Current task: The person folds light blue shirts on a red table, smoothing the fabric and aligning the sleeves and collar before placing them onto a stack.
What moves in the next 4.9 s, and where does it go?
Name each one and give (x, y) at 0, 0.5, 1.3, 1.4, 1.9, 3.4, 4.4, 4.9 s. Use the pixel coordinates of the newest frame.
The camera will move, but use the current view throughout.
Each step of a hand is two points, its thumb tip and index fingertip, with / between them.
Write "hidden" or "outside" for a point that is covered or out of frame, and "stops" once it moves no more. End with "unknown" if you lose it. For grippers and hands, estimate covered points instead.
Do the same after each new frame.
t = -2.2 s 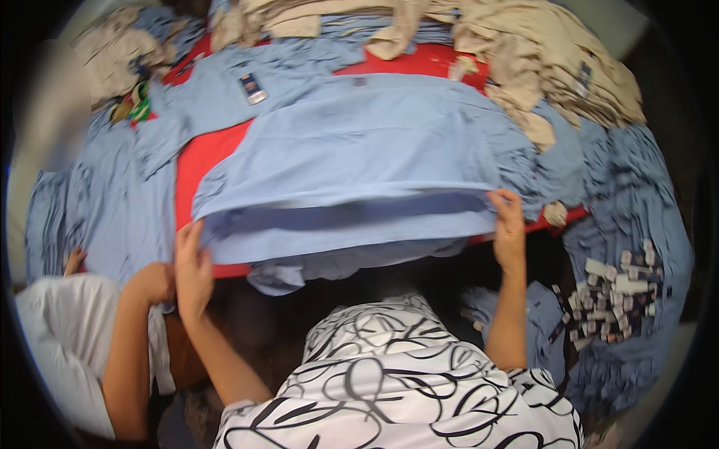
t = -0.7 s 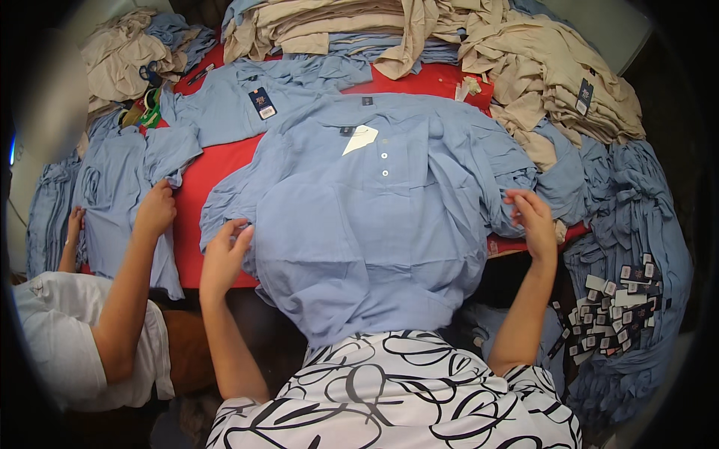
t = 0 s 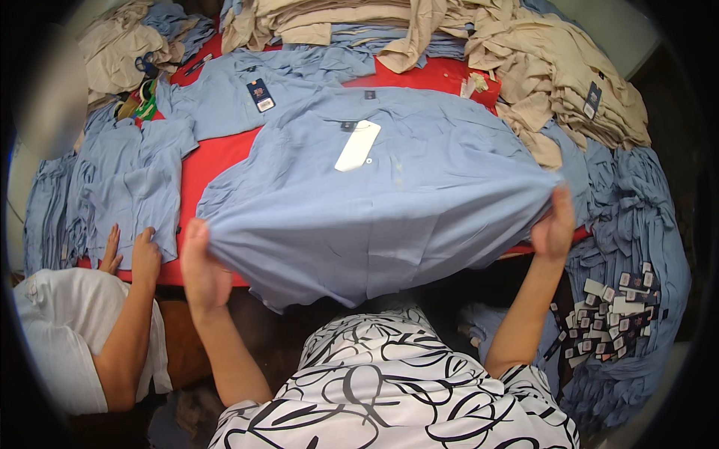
light blue long-sleeved shirt: (376, 213) (326, 194) (362, 206) (359, 206) (346, 219) (295, 223) (304, 212) (317, 223)
left hand: (202, 222)/(203, 232) (153, 165)/(147, 146) (299, 201)/(295, 183) (299, 201)/(291, 184) (322, 289)/(319, 283) (252, 271)/(255, 253) (323, 253)/(324, 236) (273, 289)/(277, 276)
right hand: (555, 182)/(549, 166) (478, 155)/(473, 145) (481, 215)/(477, 220) (481, 214)/(477, 219) (350, 298)/(356, 285) (424, 176)/(412, 191) (345, 225)/(334, 239) (398, 244)/(400, 237)

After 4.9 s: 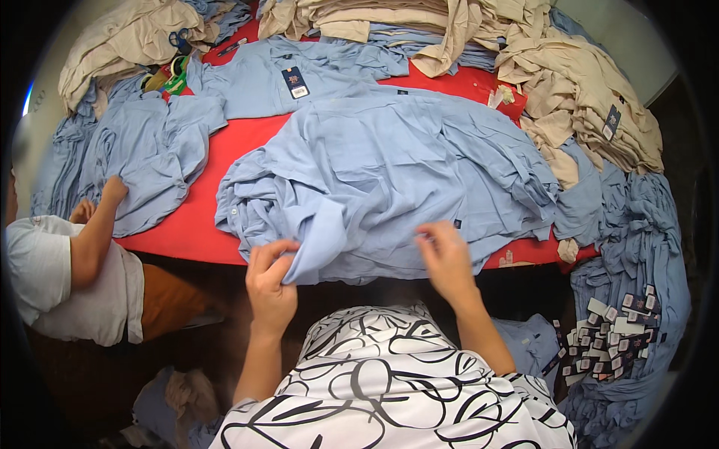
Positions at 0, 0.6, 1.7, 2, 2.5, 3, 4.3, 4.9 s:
light blue long-sleeved shirt: (348, 208) (333, 211) (300, 199) (295, 205) (284, 208) (328, 194) outside outside
left hand: (295, 268)/(302, 255) (346, 297)/(355, 279) (417, 189)/(420, 191) (408, 183)/(415, 188) (407, 180)/(415, 183) (278, 149)/(269, 161) unknown
right hand: (422, 239)/(425, 232) (451, 187)/(447, 177) (429, 183)/(423, 183) (423, 188)/(419, 189) (421, 177)/(417, 178) (461, 167)/(455, 174) unknown

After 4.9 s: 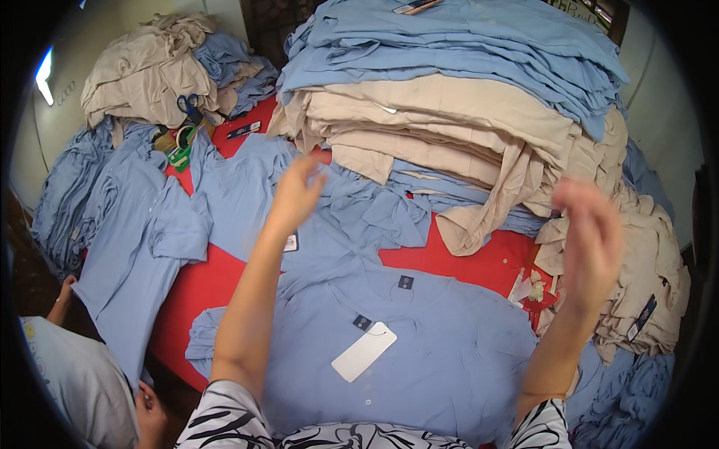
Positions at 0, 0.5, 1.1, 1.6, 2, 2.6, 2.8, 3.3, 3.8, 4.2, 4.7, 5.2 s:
light blue long-sleeved shirt: (376, 387) (376, 387) (352, 392) (343, 402) (344, 413) outside outside outside outside (359, 401) (346, 391) (343, 402)
left hand: (327, 175)/(328, 158) (304, 308)/(296, 289) (305, 290)/(293, 281) (267, 314)/(257, 310) (248, 364)/(244, 352) unknown
right hand: (595, 208)/(588, 189) outside (331, 323)/(323, 307) (405, 328)/(394, 316) (450, 357)/(457, 350) outside outside outside outside (411, 340)/(424, 320) (310, 317)/(314, 290) (304, 316)/(318, 283)

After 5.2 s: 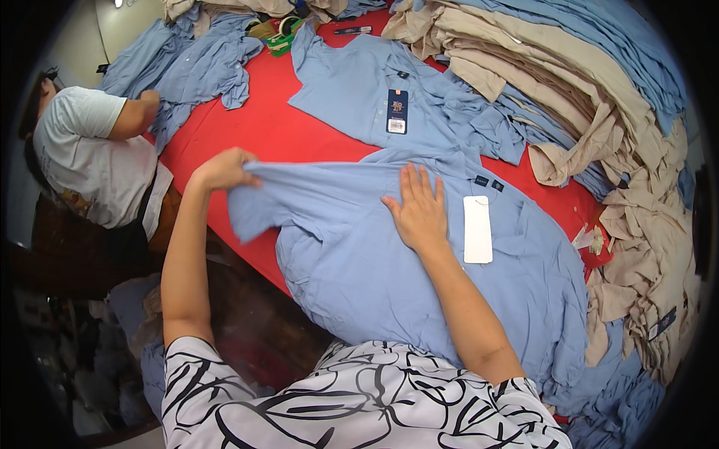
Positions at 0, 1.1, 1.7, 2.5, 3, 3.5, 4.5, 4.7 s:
light blue long-sleeved shirt: (427, 281) (410, 268) (410, 261) (420, 265) (439, 288) (450, 290) (459, 310) (476, 326)
left hand: (260, 186)/(261, 172) (222, 155)/(230, 155) (232, 139)/(239, 135) (364, 278)/(396, 191) (394, 197)/(407, 186) (407, 217)/(428, 199) (458, 356)/(491, 331) (443, 271)/(473, 240)
right hand: (389, 199)/(410, 169) (399, 200)/(418, 170) (398, 198)/(416, 169) (564, 291)/(529, 249) (525, 362)/(530, 360) (520, 364)/(527, 357) (502, 381)/(507, 371) (570, 367)/(572, 359)

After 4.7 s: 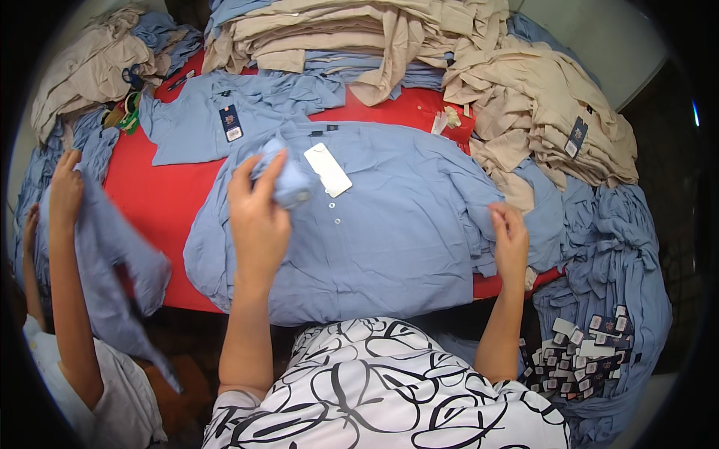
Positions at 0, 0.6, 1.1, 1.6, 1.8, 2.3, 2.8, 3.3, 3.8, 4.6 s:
light blue long-sleeved shirt: (354, 230) (354, 219) (352, 226) (318, 226) (315, 234) (312, 222) (298, 230) (307, 217) (309, 231) (319, 250)
left hand: (292, 203)/(294, 163) (408, 224)/(379, 170) (411, 221)/(392, 172) (248, 230)/(268, 202) (183, 234)/(214, 207) (146, 242)/(159, 221) (159, 232)/(155, 234) (154, 215)/(156, 224) (239, 218)/(226, 214) (173, 257)/(162, 227)
right hand: (490, 214)/(488, 207) (438, 170)/(437, 157) (506, 234)/(514, 221) (352, 213)/(327, 183) (374, 192)/(365, 176) (333, 182)/(336, 164) (333, 175)/(325, 159) (323, 172)/(325, 153) (376, 179)/(388, 150) (471, 241)/(474, 239)

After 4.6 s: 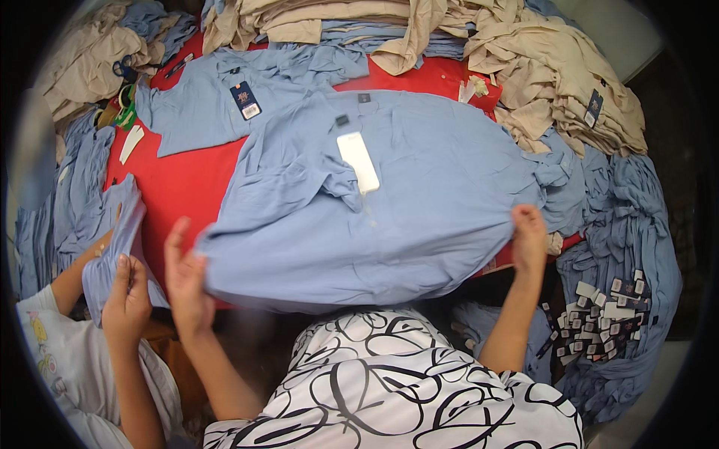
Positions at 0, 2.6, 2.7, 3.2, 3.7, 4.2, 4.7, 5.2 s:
light blue long-sleeved shirt: (371, 224) (361, 132) (353, 144) (350, 198) (387, 266) (352, 166) (380, 221) outside
left hand: (207, 250)/(188, 216) (217, 209)/(228, 193) (262, 261)/(254, 243) (227, 298)/(233, 294) (195, 382)/(190, 354) (254, 255)/(244, 248) (157, 270)/(167, 272) unknown
right hand: (515, 208)/(517, 206) (496, 162)/(497, 141) (499, 186)/(502, 167) (541, 184)/(536, 177) (567, 218)/(565, 210) (487, 166)/(486, 166) (587, 137)/(585, 134) unknown

